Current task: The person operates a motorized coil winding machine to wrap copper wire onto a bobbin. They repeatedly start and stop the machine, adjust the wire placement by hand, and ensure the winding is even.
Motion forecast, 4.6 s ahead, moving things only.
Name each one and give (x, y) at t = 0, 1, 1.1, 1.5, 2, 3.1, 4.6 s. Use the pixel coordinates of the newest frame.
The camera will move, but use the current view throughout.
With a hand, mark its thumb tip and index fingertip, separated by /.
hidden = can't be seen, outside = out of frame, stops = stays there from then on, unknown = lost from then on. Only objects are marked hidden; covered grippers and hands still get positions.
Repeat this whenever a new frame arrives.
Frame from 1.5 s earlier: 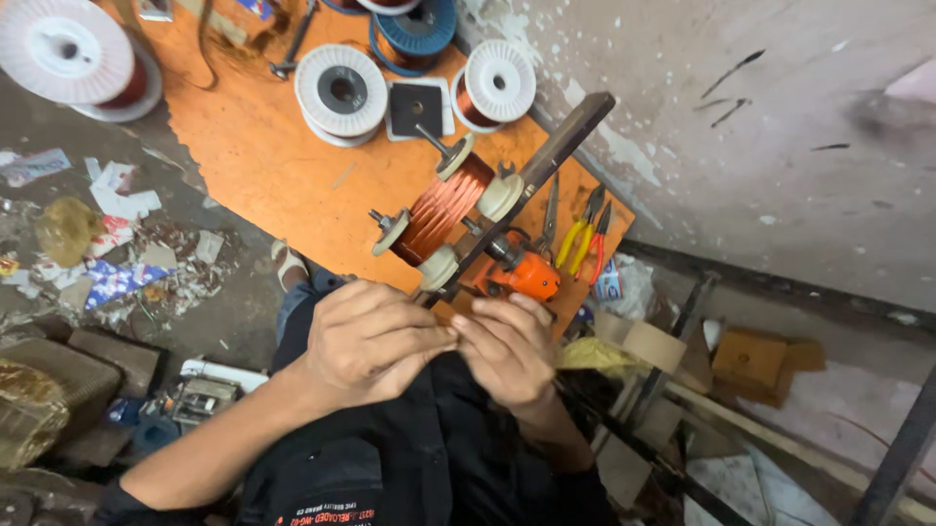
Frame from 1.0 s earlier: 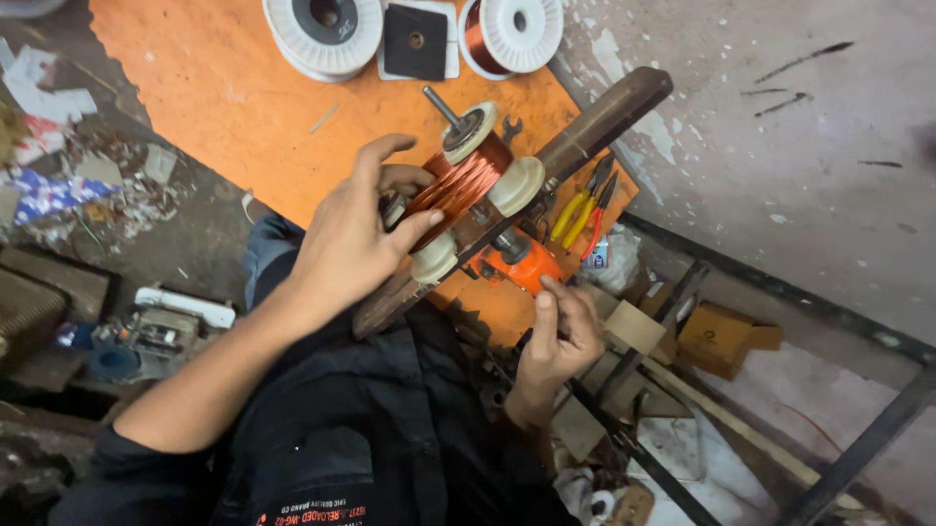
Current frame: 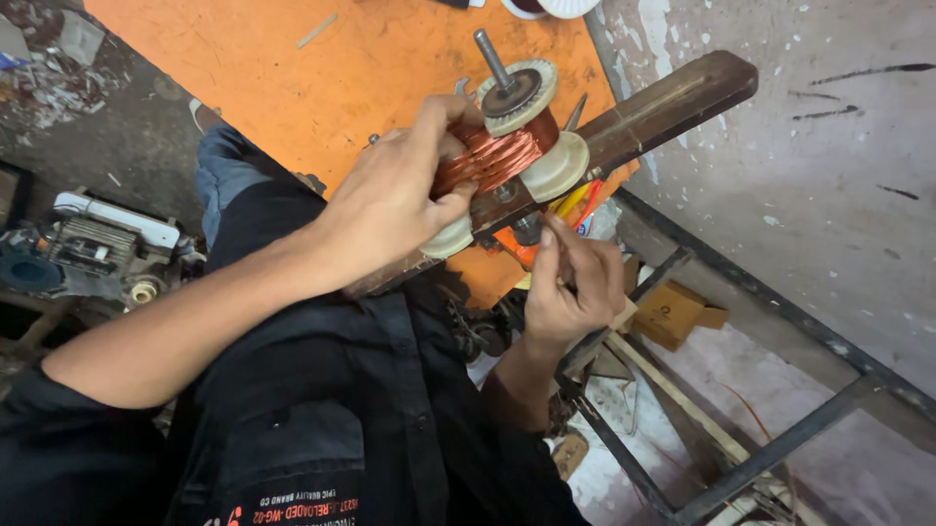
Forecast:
short piece of copper tie wire: (541, 215) (491, 171) (490, 172) (500, 272) (516, 441) (503, 482) (566, 236)
left hand: (463, 189)/(466, 114) (459, 180)/(453, 88) (459, 181)/(451, 89) (466, 180)/(462, 90) (477, 186)/(483, 97) (476, 184)/(479, 96) (473, 186)/(474, 105)
right hand: (546, 230)/(565, 218) (503, 183)/(498, 169) (501, 185)/(497, 170) (566, 296)/(584, 312) outside outside (568, 248)/(582, 251)

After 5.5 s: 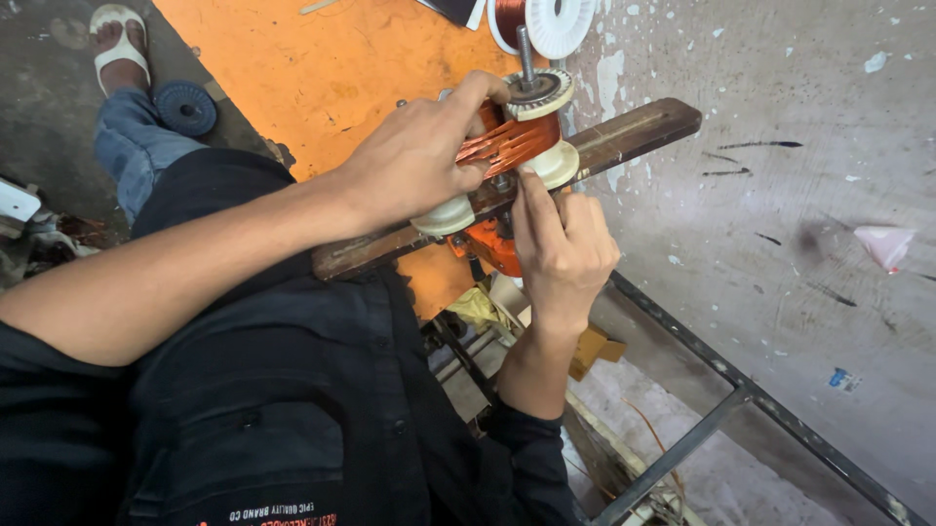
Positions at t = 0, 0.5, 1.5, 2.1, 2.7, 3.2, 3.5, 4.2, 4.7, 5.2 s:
wooden winding arm with bobbins and copper coil: (500, 161) (505, 163) (507, 168) (514, 171) (524, 162) (525, 165) (518, 164) (509, 169) stops
short piece of copper tie wire: (518, 168) (504, 163) (516, 175) (507, 189) (513, 173) (518, 170) (512, 169) (514, 164) (512, 159) (519, 189)
left hand: (477, 172)/(494, 93) (486, 173)/(502, 94) (482, 174)/(500, 95) (488, 187)/(517, 105) (494, 183)/(511, 168) (497, 181)/(510, 166) (496, 179)/(509, 164) (471, 145)/(484, 83) (478, 150)/(502, 84) (480, 170)/(501, 88)
right hand: (525, 187)/(527, 169) (507, 181)/(510, 165) (520, 193)/(527, 177) (508, 198)/(520, 192) (511, 191)/(527, 173) (523, 183)/(532, 170) (517, 180)/(527, 169) (525, 172)/(531, 162) (518, 171)/(529, 162) (522, 194)/(536, 183)

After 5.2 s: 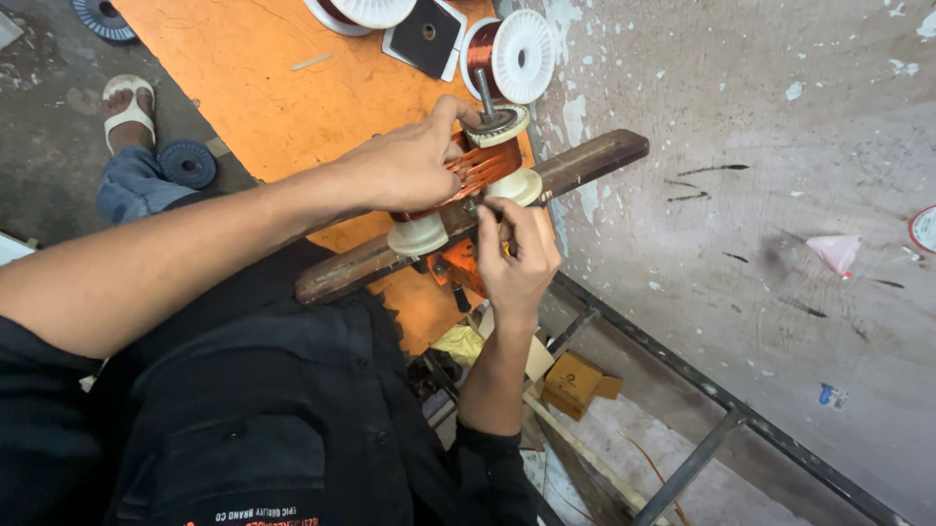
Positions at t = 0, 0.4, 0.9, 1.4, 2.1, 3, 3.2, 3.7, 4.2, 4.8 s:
wooden winding arm with bobbins and copper coil: (469, 180) (467, 184) (477, 178) (474, 182) (480, 174) (488, 176) (473, 176) (490, 173) stops
short piece of copper tie wire: (480, 199) (475, 197) (481, 201) (467, 212) (469, 204) (462, 202) (454, 209) (471, 196) (469, 196) (455, 195)
left hand: (444, 184)/(461, 114) (445, 191)/(459, 121) (461, 207)/(467, 190) (477, 196)/(479, 181) (435, 193)/(471, 183) (455, 192)/(485, 176) (452, 201)/(474, 191) (432, 198)/(473, 193) (465, 186)/(491, 172) (450, 180)/(477, 169)
right hand: (483, 204)/(494, 192) (476, 204)/(486, 195) (472, 209)/(487, 202) (455, 220)/(463, 215) (466, 217)/(475, 209) (454, 212)/(462, 211) (436, 209)/(441, 217) (470, 209)/(491, 195) (461, 208)/(471, 202) (452, 205)/(464, 203)

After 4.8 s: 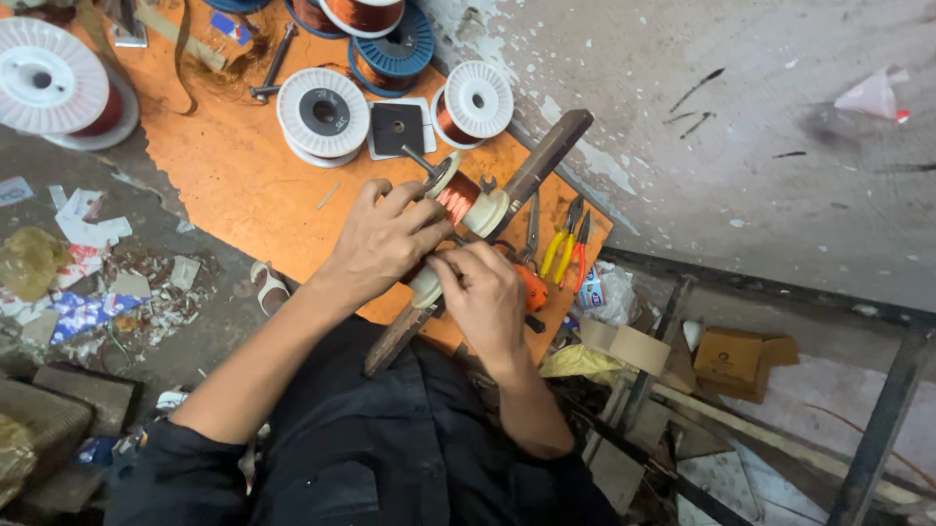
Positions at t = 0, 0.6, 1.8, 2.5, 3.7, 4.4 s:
wooden winding arm with bobbins and copper coil: (452, 224) (462, 226) (443, 221) (463, 194) (447, 212) (468, 184)
orange crank handle: hidden hidden (521, 310) (522, 312) (583, 270) (538, 290)
left hand: (427, 242)/(444, 223) (440, 256)/(446, 240) (372, 348)/(375, 335) (342, 350)/(345, 342) (380, 277)/(385, 276) (388, 277)/(392, 277)
right hand: (439, 260)/(448, 253) (495, 296)/(490, 287) (507, 334)/(525, 306) (498, 345)/(526, 328) (628, 237)/(617, 262) (544, 285)/(538, 303)

